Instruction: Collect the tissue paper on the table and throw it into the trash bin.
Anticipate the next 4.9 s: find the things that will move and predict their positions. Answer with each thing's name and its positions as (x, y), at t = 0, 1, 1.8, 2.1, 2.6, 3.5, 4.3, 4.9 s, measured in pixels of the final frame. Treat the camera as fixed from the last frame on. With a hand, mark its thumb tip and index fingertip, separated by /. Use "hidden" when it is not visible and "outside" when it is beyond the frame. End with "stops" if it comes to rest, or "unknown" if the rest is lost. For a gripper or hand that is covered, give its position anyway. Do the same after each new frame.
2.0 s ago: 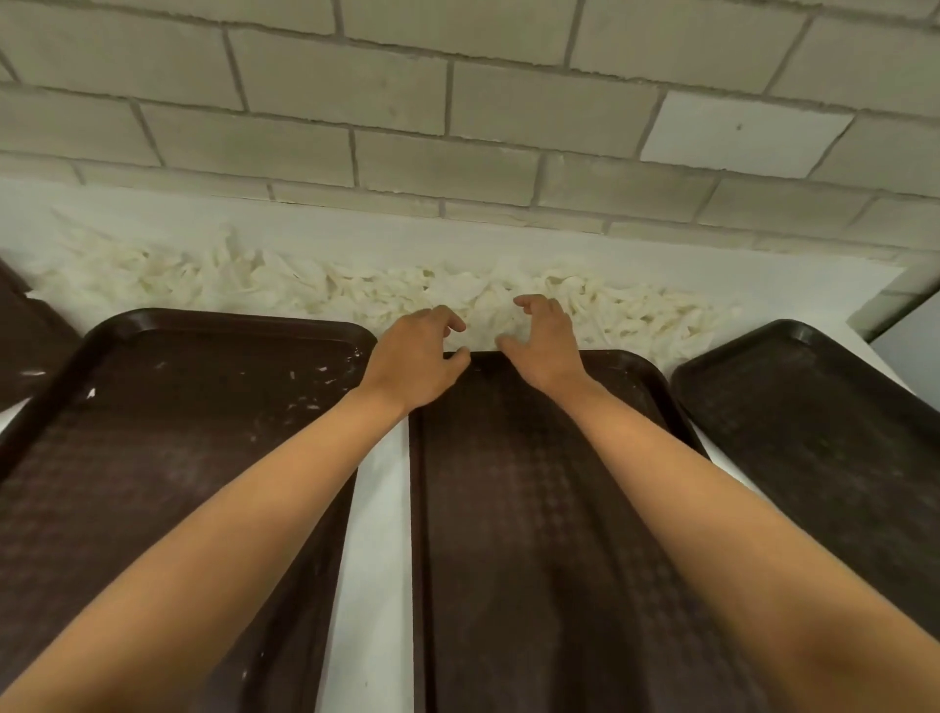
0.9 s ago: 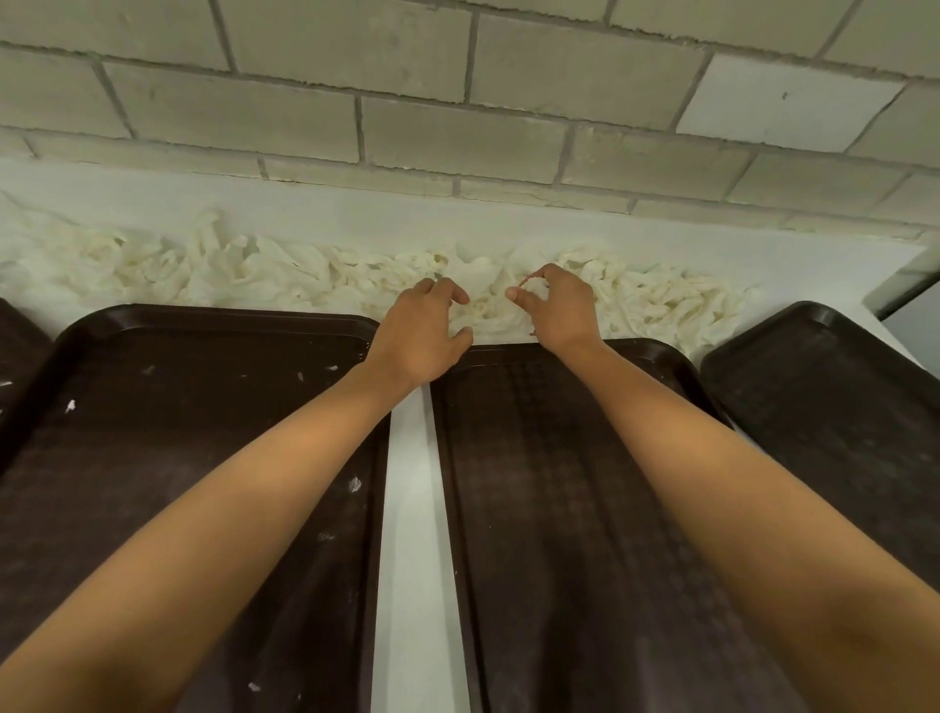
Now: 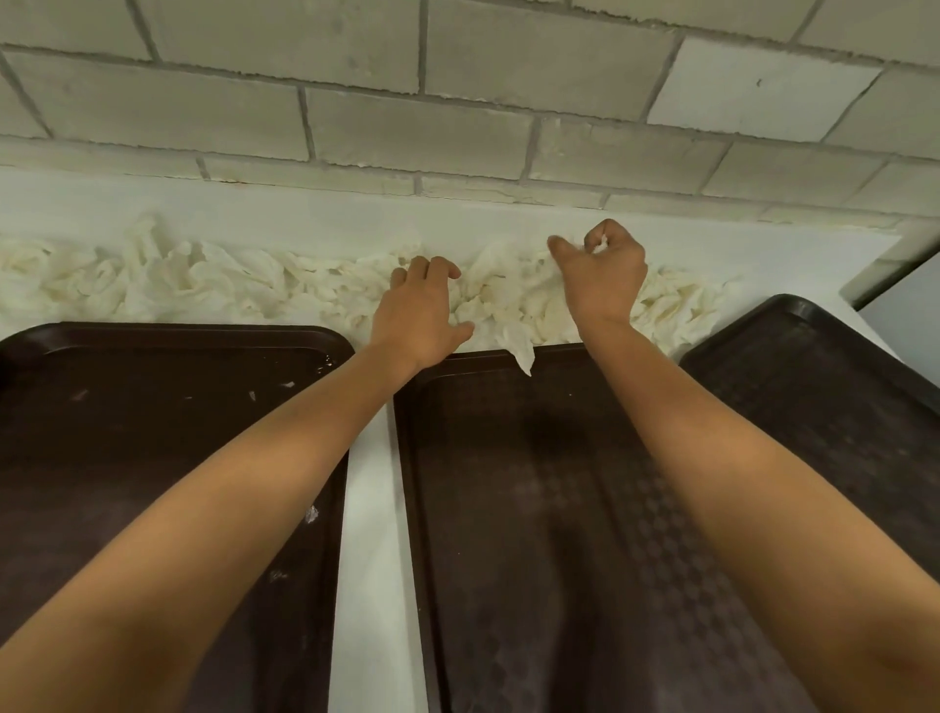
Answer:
crumpled white tissue: (538, 298) (539, 279) (597, 425) (683, 562) outside outside outside outside
small white tissue scrap: hidden (443, 265) (518, 384) (600, 514) outside outside outside outside
left hand: (471, 319)/(451, 265) (471, 241)/(442, 271) (530, 341)/(511, 426) (614, 455)/(592, 576) outside outside outside outside
right hand: (556, 236)/(586, 253) (584, 245)/(565, 228) (617, 313)/(645, 395) (703, 426)/(770, 535) outside outside outside outside

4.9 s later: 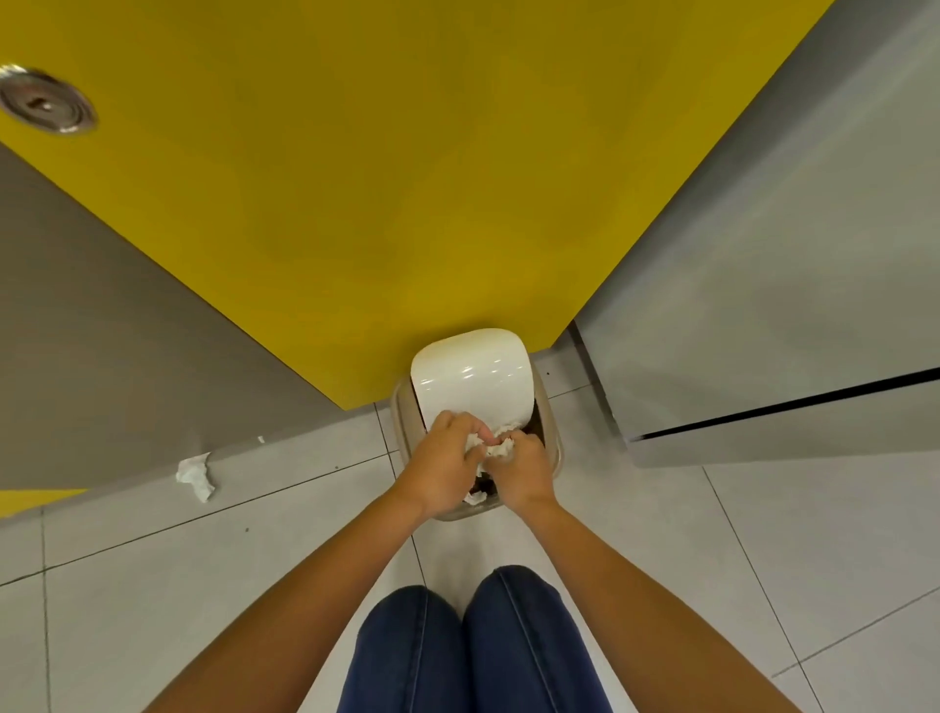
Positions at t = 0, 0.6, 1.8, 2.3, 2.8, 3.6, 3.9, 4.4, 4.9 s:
white swing lid of trash bin: (473, 382) (473, 388) (479, 415) stops
left hand: (480, 439)/(492, 430) (476, 474)/(493, 444) unknown
right hand: (486, 453)/(489, 445) (504, 479)/(499, 442) unknown

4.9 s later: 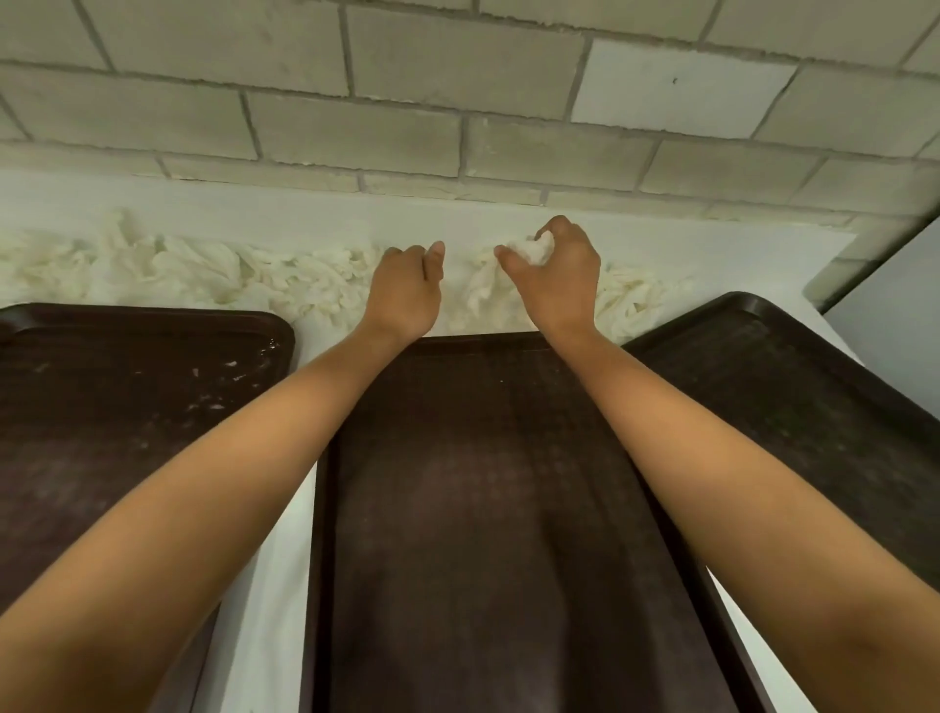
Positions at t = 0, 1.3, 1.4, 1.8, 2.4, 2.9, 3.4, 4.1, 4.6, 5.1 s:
long ragged white tissue wad: (511, 276) (651, 707) outside outside outside outside outside outside hidden hidden
left hand: (431, 240)/(435, 287) (546, 572)/(520, 690) (588, 642)/outside outside outside outside outside outside outside outside
right hand: (503, 243)/(529, 246) (655, 594)/(691, 666) (698, 657)/outside outside outside outside outside outside outside outside

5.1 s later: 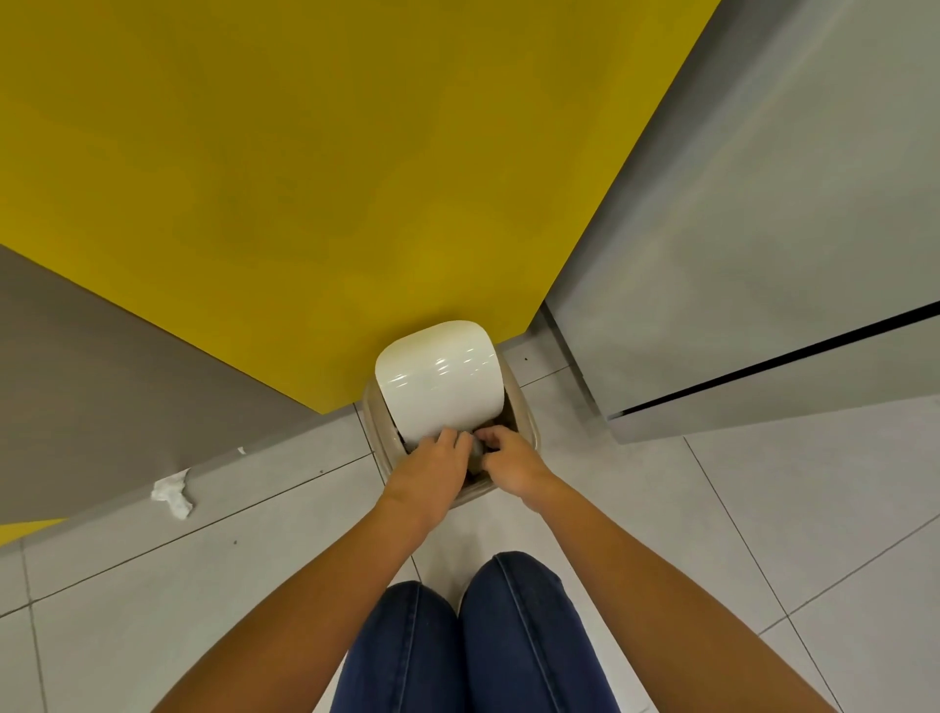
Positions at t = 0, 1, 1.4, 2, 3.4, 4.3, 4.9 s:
white swing lid of trash bin: (439, 381) (452, 402) stops

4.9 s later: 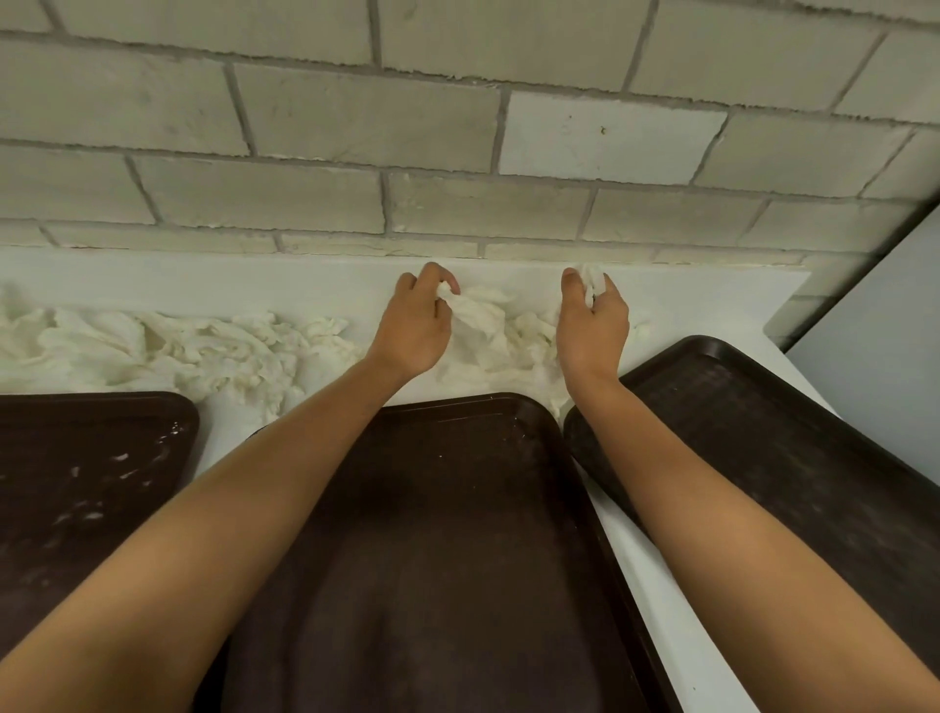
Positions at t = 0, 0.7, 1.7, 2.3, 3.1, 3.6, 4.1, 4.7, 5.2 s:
twisted white tissue wad: (470, 312) (450, 421) outside outside outside outside outside outside hidden
crumpled white tissue wad: (585, 298) (530, 413) outside outside outside outside outside hidden hidden
left hand: (432, 295)/(453, 285) (440, 319)/(423, 389) outside outside outside outside outside outside outside
right hand: (570, 268)/(558, 283) (532, 334)/(555, 371) outside unknown

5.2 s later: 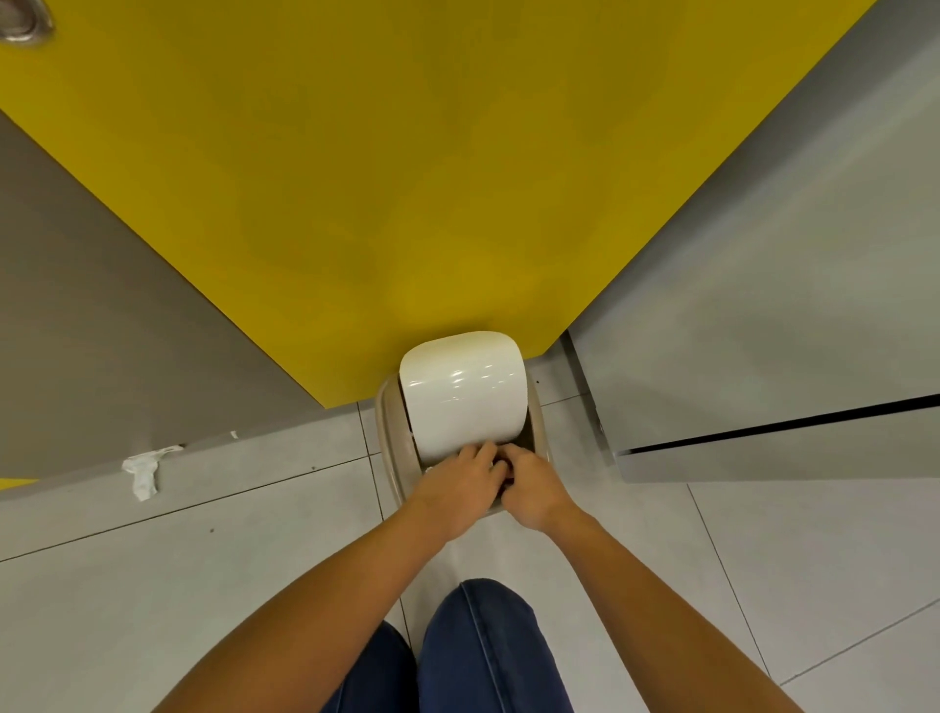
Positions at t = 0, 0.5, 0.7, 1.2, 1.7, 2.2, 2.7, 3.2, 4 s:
white swing lid of trash bin: (464, 394) (465, 390) (468, 410) (474, 415) (474, 415) (474, 415) (474, 415) hidden hidden
left hand: (490, 477)/(501, 453) (469, 473)/(489, 444) (455, 475)/(481, 434) (582, 345)/(592, 198) unknown
right hand: (500, 481)/(488, 451) (509, 492)/(490, 446) (518, 485)/(496, 438) (742, 345)/(618, 265) unknown

